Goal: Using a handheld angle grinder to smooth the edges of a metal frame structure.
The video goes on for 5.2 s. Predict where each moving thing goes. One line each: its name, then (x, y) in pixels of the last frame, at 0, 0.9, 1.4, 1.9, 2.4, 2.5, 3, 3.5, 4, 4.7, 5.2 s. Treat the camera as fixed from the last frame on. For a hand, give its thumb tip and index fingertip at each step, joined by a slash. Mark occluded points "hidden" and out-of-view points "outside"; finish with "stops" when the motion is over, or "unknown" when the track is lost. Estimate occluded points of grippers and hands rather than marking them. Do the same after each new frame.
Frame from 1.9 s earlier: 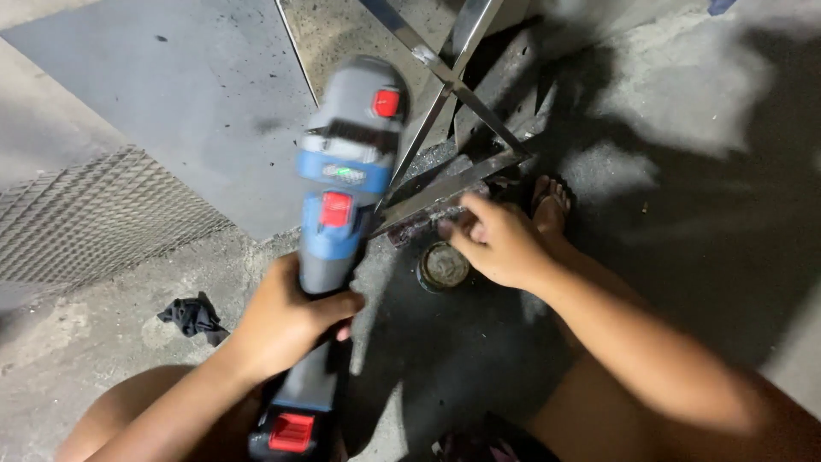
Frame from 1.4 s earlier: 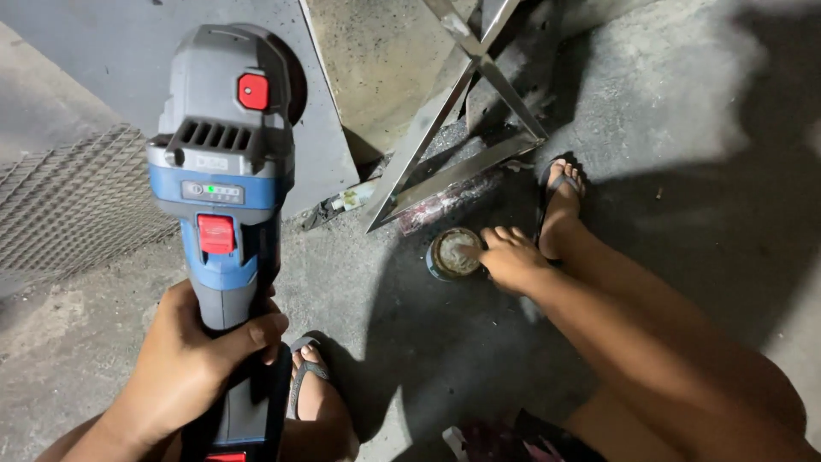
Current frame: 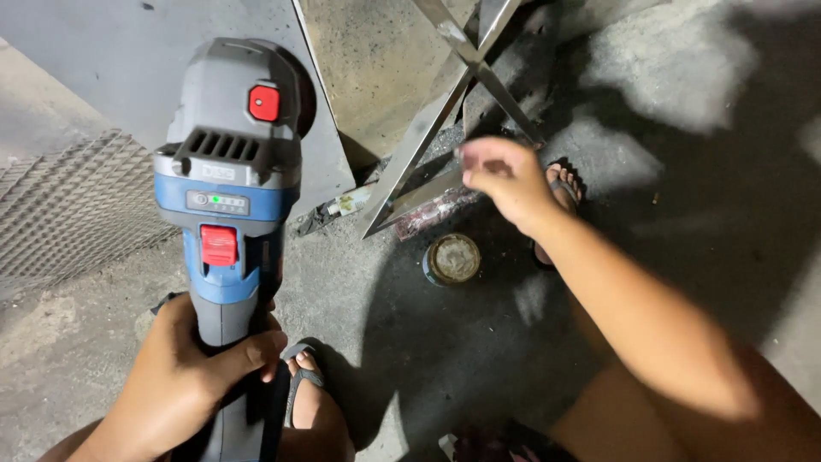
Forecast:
blue and gray cordless angle grinder: (226, 269) (233, 258) (244, 259) (255, 262) (262, 265) (265, 265) (266, 263) (263, 258) stops
left hand: (266, 352)/(274, 331) (272, 335)/(271, 316) (279, 340)/(273, 319) (288, 337)/(282, 321) (293, 339)/(285, 322) (296, 339)/(290, 322) (296, 335)/(291, 320) (293, 329)/(290, 321) (283, 335)/(285, 319) (287, 334)/(284, 321) (292, 330)/(287, 316)
right hand: (469, 178)/(462, 151) (436, 79)/outside (414, 105)/(432, 1) (403, 87)/(448, 4) (431, 122)/(495, 54) (434, 115)/(474, 25) (427, 123)/(480, 49) (405, 110)/(457, 28) (384, 87)/outside (379, 65)/(459, 3) (385, 75)/outside

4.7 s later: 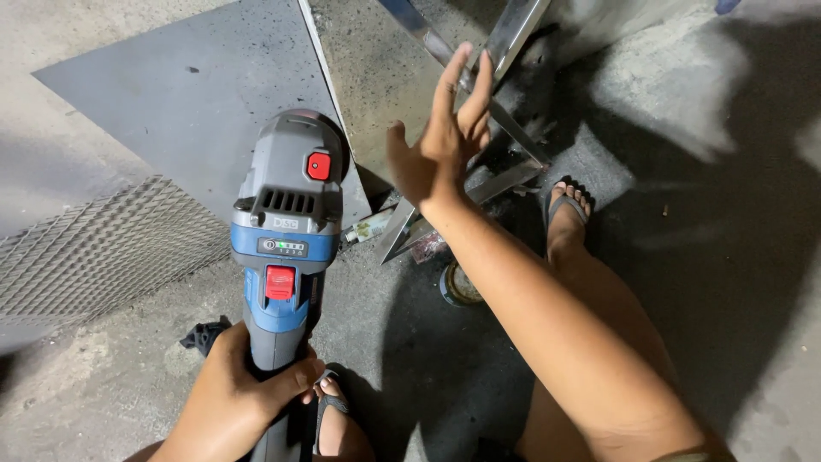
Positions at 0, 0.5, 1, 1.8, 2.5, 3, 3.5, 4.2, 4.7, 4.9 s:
blue and gray cordless angle grinder: (278, 299) (284, 297) (286, 296) (286, 296) (288, 298) (295, 297) (297, 296) (293, 296) stops
right hand: (390, 107)/(465, 45) (396, 114)/(430, 40) (422, 131)/(457, 52) (435, 128)/(495, 93) (423, 121)/(505, 83) (405, 122)/(449, 46) (396, 109)/(447, 38) (422, 117)/(453, 53) (441, 139)/(477, 64) (455, 139)/(479, 71)

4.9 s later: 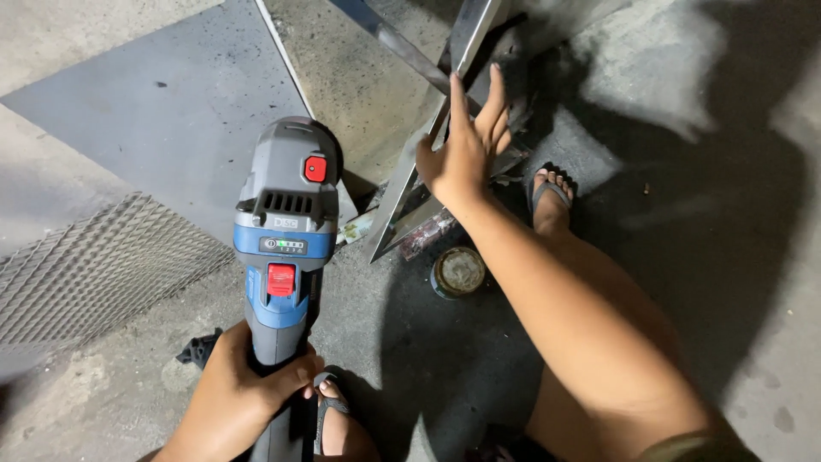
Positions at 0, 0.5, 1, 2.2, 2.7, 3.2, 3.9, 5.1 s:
blue and gray cordless angle grinder: (280, 295) (284, 293) (267, 333) (586, 395) (581, 415) (577, 430) (516, 321) (439, 235)
left hand: (311, 368)/(307, 357) (309, 373)/(303, 356) (297, 401)/(292, 374) (415, 421)/(412, 409) unknown
right hand: (435, 138)/(452, 71) outside outside (548, 396)/(538, 357) unknown

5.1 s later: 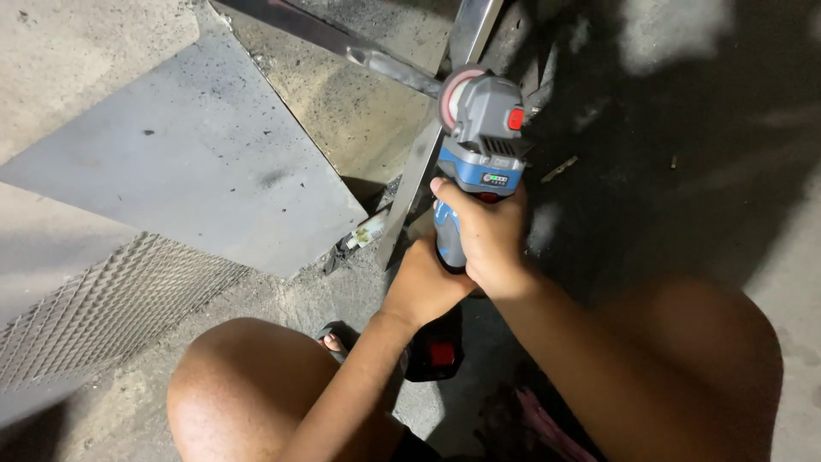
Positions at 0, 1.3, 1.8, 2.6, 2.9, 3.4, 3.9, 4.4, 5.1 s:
left hand: (494, 271)/(460, 256) (489, 257)/(451, 242) (489, 265)/(459, 250) (480, 263)/(455, 245) (474, 264)/(450, 244) (472, 265)/(446, 240) (470, 265)/(444, 235) (467, 264)/(440, 230) (459, 271)/(439, 236)
right hand: (434, 176)/(464, 168) (419, 176)/(445, 169) (437, 180)/(460, 176) (419, 180)/(446, 173) (435, 178)/(454, 176) (433, 181)/(455, 178) (429, 184)/(458, 177) stops

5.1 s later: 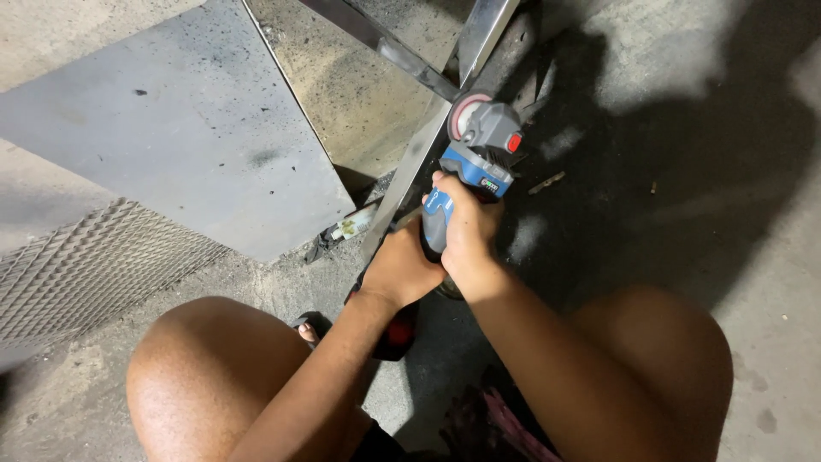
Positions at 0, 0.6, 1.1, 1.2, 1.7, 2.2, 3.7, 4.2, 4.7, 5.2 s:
blue and gray cordless angle grinder: (446, 212) (444, 215) (443, 215) (442, 216) (442, 213) (435, 206) (421, 200) (416, 202) (416, 206) (409, 196)
left hand: (445, 265)/(427, 230) (441, 268)/(429, 235) (445, 270)/(424, 232) (447, 269)/(425, 231) (452, 267)/(423, 233) (456, 262)/(423, 230) (459, 248)/(418, 224) (453, 247)/(413, 227) (451, 253)/(412, 234) (450, 241)/(409, 226)
right hand: (437, 173)/(455, 176) (437, 180)/(453, 180) (435, 181)/(450, 182) (434, 178)/(449, 180) (428, 176)/(450, 177) (420, 177)/(445, 173) (378, 175)/(429, 152) (370, 176)/(419, 153) (369, 180)/(408, 158) (360, 175)/(400, 145)

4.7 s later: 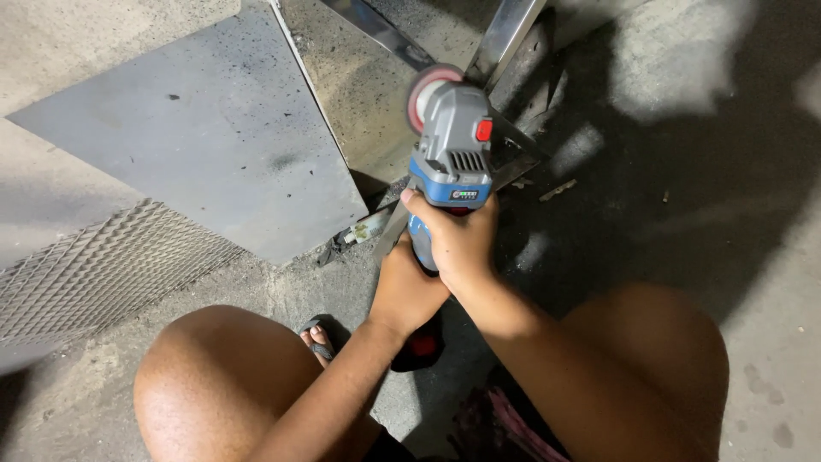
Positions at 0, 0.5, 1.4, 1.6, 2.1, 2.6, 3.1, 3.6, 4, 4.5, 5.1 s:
blue and gray cordless angle grinder: (437, 216) (432, 206) (437, 211) (440, 214) (441, 215) (455, 224) (454, 215) (456, 198) (453, 202) (439, 191) (438, 197)
left hand: (471, 261)/(431, 243) (471, 249)/(429, 235) (470, 259)/(429, 240) (472, 263)/(430, 242) (468, 265)/(424, 240) (462, 273)/(427, 241) (470, 260)/(431, 227) (476, 248)/(439, 218) (470, 253)/(432, 221) (470, 242)/(421, 210) (468, 246)/(424, 219)
right hand: (395, 190)/(431, 170) (388, 186)/(425, 158) (398, 187)/(435, 166) (404, 188)/(439, 169) (414, 184)/(437, 175) (444, 187)/(460, 188) (440, 182)/(460, 180) (418, 161)/(447, 151) (429, 164)/(456, 156) (400, 161)/(433, 145) (396, 168)/(427, 153)

